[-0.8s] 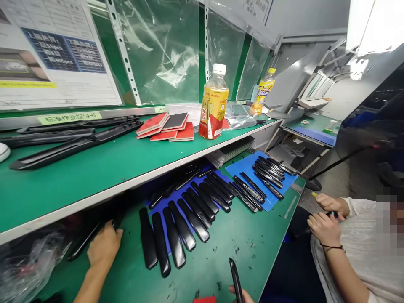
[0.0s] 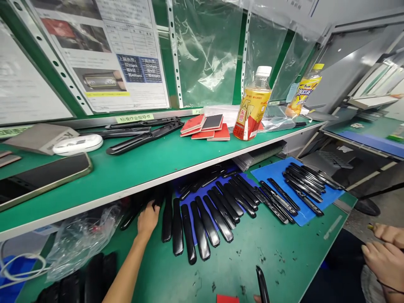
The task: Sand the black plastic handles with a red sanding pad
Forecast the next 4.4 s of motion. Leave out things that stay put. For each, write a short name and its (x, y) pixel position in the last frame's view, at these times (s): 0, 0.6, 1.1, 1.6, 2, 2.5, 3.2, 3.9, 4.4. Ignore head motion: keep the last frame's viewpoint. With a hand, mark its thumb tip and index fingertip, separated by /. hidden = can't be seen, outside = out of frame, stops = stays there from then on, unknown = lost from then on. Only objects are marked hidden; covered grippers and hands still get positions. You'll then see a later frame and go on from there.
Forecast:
black plastic handle: (262, 284) (265, 282) (267, 281) (224, 200) (226, 208) (226, 208) (226, 208) hidden hidden
black plastic handle: (157, 200) (161, 212) stops
bunch of black plastic handles: (278, 200) (278, 200) (278, 200) (278, 200) (278, 198) (275, 202) (254, 212) (229, 201) (223, 202)
left hand: (160, 206)/(155, 202) (150, 203)/(143, 200) (172, 199)/(169, 199) (195, 202)/(190, 196) (284, 210)/(271, 202) (285, 209)/(278, 207) (258, 231)/(249, 222) (213, 216)/(205, 209) (219, 287)/(208, 266)

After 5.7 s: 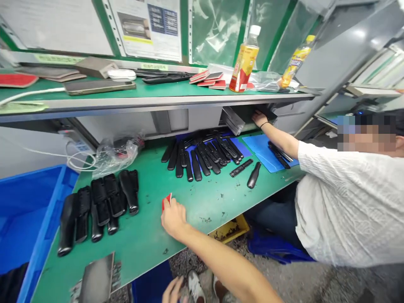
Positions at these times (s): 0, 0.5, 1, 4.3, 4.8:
red sanding pad: (167, 202) (254, 233) (308, 279) hidden (176, 234)
black plastic handle: (254, 175) (254, 175) (254, 175) (163, 201) (171, 202)
right hand: (160, 207)/(165, 200) (250, 234)/(250, 230) (304, 265)/(301, 263) unknown

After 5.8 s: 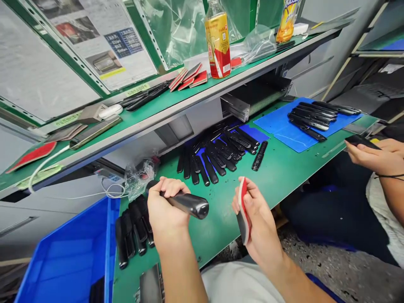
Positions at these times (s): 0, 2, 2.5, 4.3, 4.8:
red sanding pad: (244, 210) (221, 181) (193, 257) (258, 229) (222, 213)
black plastic handle: (178, 199) (141, 235) (173, 212) (191, 214) (191, 214)
black plastic handle: hidden hidden hidden (197, 265) (192, 276)
left hand: (168, 181)/(159, 181) (133, 210)/(125, 217) (159, 189)/(166, 182) (209, 264)/(203, 240) (192, 267)/(199, 271)
right hand: (246, 196)/(240, 184) (221, 182)/(217, 171) (206, 288)/(189, 281) (278, 218)/(239, 202) unknown

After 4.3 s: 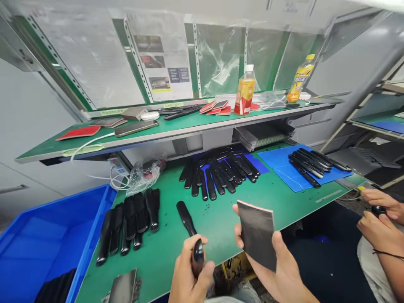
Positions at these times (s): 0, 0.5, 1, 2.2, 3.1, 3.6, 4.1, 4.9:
red sanding pad: (256, 234) (227, 217) (206, 205) (216, 216) (227, 226) (192, 252) (214, 194) (283, 217)
black plastic handle: (198, 257) (191, 260) (176, 250) (183, 206) (179, 204) (183, 209) (183, 206) (182, 204)
left hand: (210, 257)/(205, 239) (194, 258)/(200, 261) (185, 265)/(179, 273) (181, 192)/(185, 189) (179, 190)/(187, 180) (183, 190)/(194, 184) unknown

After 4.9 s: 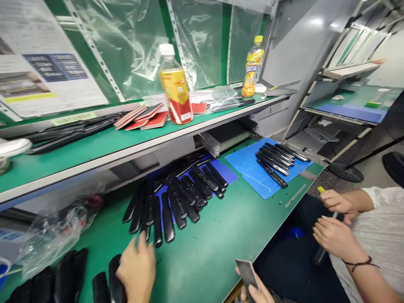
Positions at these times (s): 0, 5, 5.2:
red sanding pad: (247, 276) outside outside
left hand: (154, 239)/(150, 230) outside outside
right hand: (290, 246)/(275, 232) outside outside

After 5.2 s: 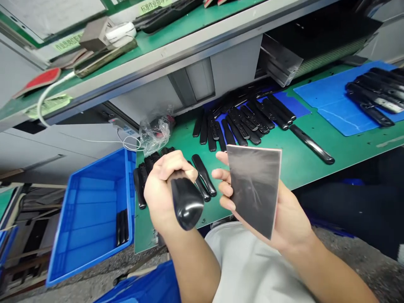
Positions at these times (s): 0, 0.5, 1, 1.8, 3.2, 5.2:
red sanding pad: (254, 189) (243, 208) (224, 159) (245, 206) (257, 200) (262, 159)
black plastic handle: (184, 195) (183, 197) (180, 200) (180, 201) (176, 199) (183, 185)
right hand: (263, 160)/(224, 157) (262, 186)/(239, 214) (213, 175)/(212, 169) (239, 185)/(230, 169) (241, 194)/(230, 189) (277, 146)/(246, 137)

